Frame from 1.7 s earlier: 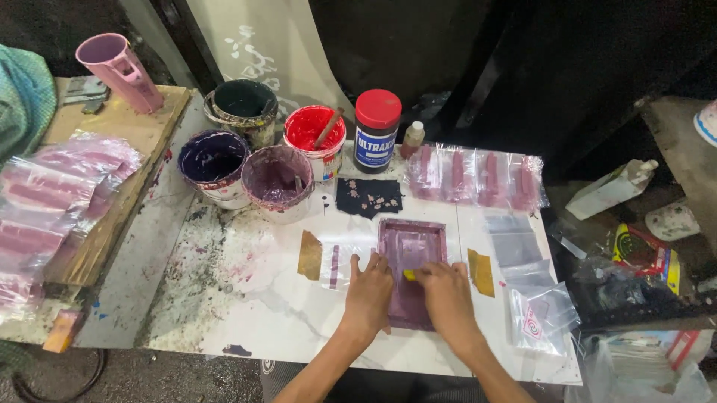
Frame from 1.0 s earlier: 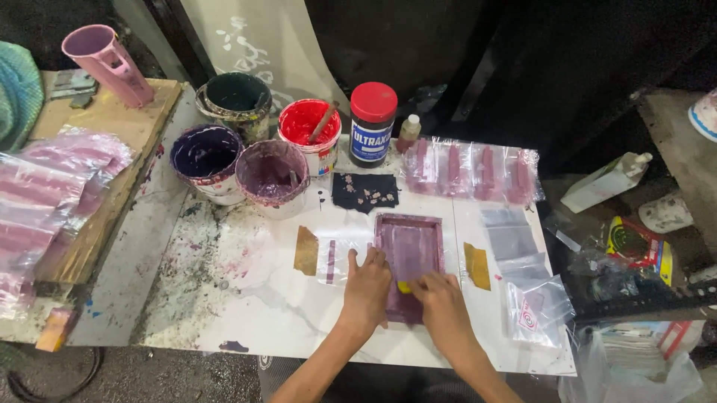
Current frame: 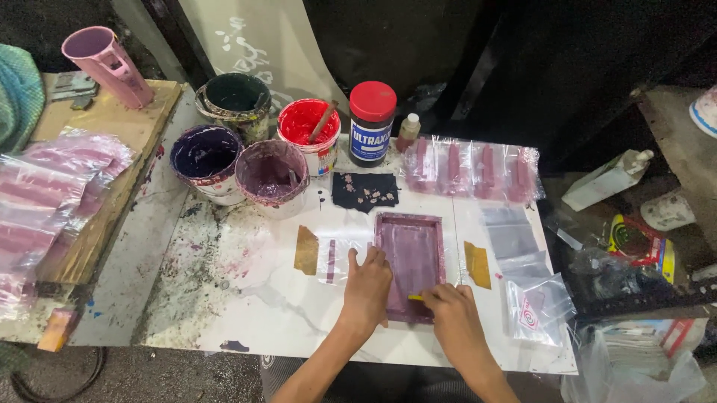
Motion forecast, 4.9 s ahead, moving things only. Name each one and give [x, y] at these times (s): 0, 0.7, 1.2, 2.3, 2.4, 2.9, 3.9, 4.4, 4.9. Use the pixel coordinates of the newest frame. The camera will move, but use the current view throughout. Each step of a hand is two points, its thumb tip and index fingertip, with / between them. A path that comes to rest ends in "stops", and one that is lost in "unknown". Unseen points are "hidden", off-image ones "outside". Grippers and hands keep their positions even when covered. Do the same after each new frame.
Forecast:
yellow squeegee: [417, 298] [398, 237] [408, 309] [407, 228] [404, 240] [409, 308] [410, 229] [427, 228] [427, 228]
left hand: [386, 326]/[381, 270] [384, 326]/[383, 274] [385, 327]/[381, 272] [386, 328]/[383, 270] [386, 327]/[383, 271] [387, 327]/[383, 270] [387, 327]/[385, 268] [345, 274]/[354, 271] [347, 279]/[352, 281]
right hand: [442, 309]/[421, 297] [407, 240]/[399, 244] [427, 312]/[404, 301] [424, 232]/[409, 233] [432, 247]/[409, 238] [428, 309]/[413, 299] [431, 224]/[419, 205] [441, 281]/[446, 254] [436, 286]/[444, 259]

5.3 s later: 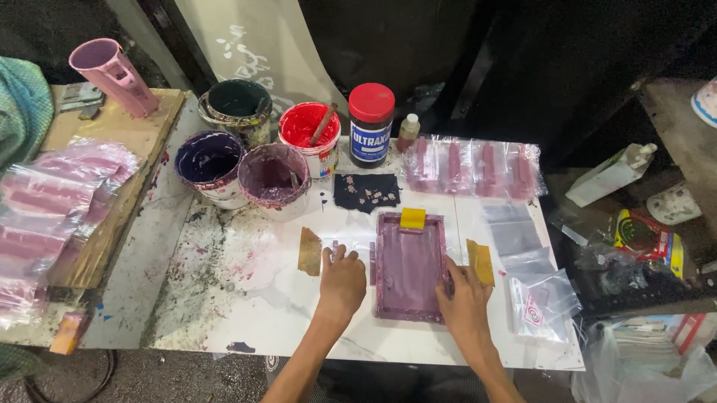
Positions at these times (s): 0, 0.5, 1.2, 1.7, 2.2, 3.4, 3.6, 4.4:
purple-inked screen printing frame: [411, 266] [411, 266] [411, 266] [411, 266] [411, 267] [447, 267] stops
right hand: [438, 284]/[445, 256] [438, 284]/[445, 256] [438, 283]/[445, 256] [438, 283]/[444, 256] [439, 283]/[445, 256] [478, 281]/[485, 252] [482, 283]/[487, 255] [482, 285]/[489, 256]

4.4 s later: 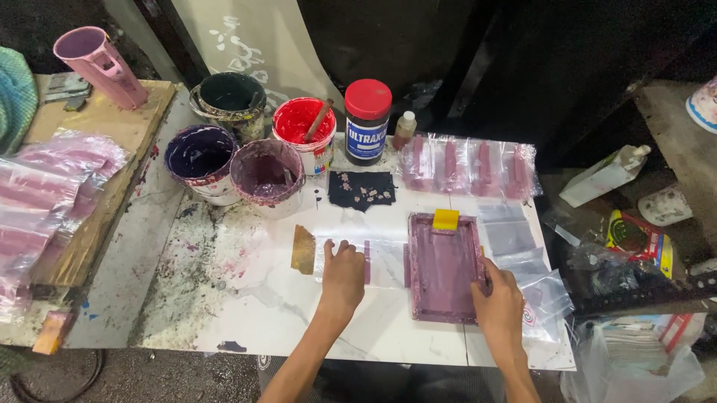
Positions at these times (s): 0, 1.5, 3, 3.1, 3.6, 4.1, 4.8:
yellow squeegee: [446, 221] [446, 221] [455, 254] [451, 234] [441, 239] [450, 303] [437, 229]
left hand: [348, 276]/[355, 274] [431, 323]/[419, 260] [431, 323]/[415, 269] [431, 323]/[416, 267] [431, 322]/[417, 266] [432, 322]/[419, 267] [431, 322]/[416, 272]
right hand: [477, 285]/[484, 256] [465, 222]/[461, 202] [472, 262]/[449, 254] [461, 239]/[451, 239] [458, 250]/[443, 245] [470, 314]/[442, 303] [450, 236]/[437, 230]

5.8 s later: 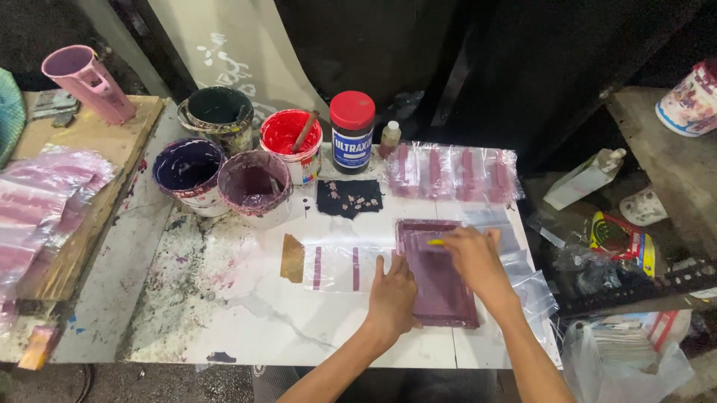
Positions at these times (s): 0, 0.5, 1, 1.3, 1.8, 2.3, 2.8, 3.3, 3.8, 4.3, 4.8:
yellow squeegee: [437, 243] [423, 237] [430, 298] [442, 276] [431, 237] [442, 302] [431, 234] [432, 274] [441, 303] [429, 233] [424, 237]
left hand: [422, 326]/[404, 280] [423, 325]/[407, 278] [425, 323]/[421, 269] [423, 328]/[405, 281] [423, 326]/[407, 277] [422, 325]/[405, 281] [421, 326]/[403, 283] [424, 325]/[412, 273] [423, 325]/[405, 286] stops
right hand: [455, 247]/[447, 260] [443, 245]/[423, 242] [457, 306]/[435, 304] [473, 284]/[434, 279] [452, 249]/[431, 244] [471, 312]/[439, 300] [443, 237]/[433, 238] [449, 281]/[435, 277] [468, 317]/[438, 305] [437, 233]/[428, 237] [448, 246]/[421, 237]

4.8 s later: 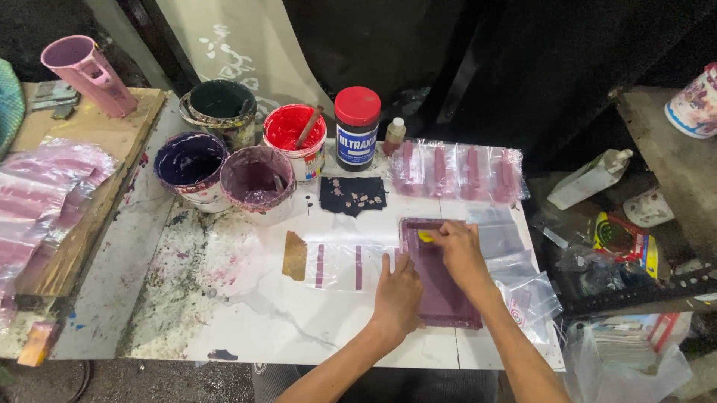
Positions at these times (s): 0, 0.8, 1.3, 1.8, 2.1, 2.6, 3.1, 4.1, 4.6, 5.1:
yellow squeegee: [427, 236] [437, 310] [438, 236] [436, 227] stops
left hand: [425, 326]/[408, 284] [427, 326]/[409, 285] [424, 327]/[407, 288] [425, 326]/[410, 283] [426, 326]/[411, 280] [432, 315]/[413, 262] [368, 288]/[379, 279] [370, 285]/[378, 290] [373, 283]/[380, 287] [375, 281]/[382, 286]
right hand: [451, 246]/[424, 237] [462, 317]/[441, 313] [446, 235]/[441, 238] [444, 226]/[434, 223] [445, 222]/[436, 215] [464, 233]/[457, 227] [472, 278]/[472, 257] [470, 290]/[474, 263] stops

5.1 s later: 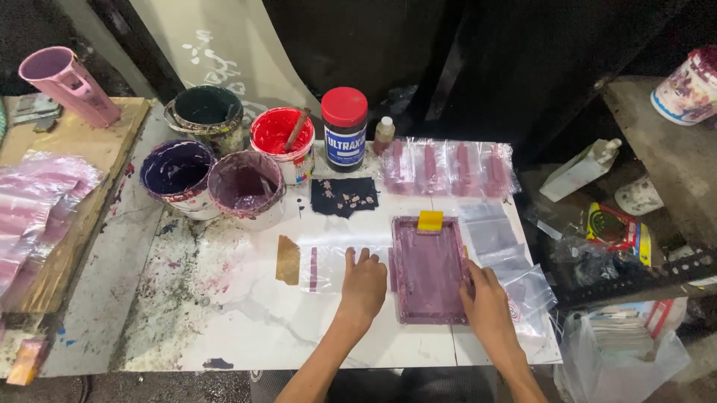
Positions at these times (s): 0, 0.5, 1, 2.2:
purple-inked screen printing frame: [430, 270] [431, 269] [429, 270] [285, 291]
left hand: [370, 281]/[377, 286] [372, 284]/[379, 285] [379, 270]/[390, 264] [249, 271]/[253, 300]
right hand: [463, 287]/[466, 258] [464, 286]/[467, 257] [464, 285]/[471, 253] [312, 311]/[314, 305]

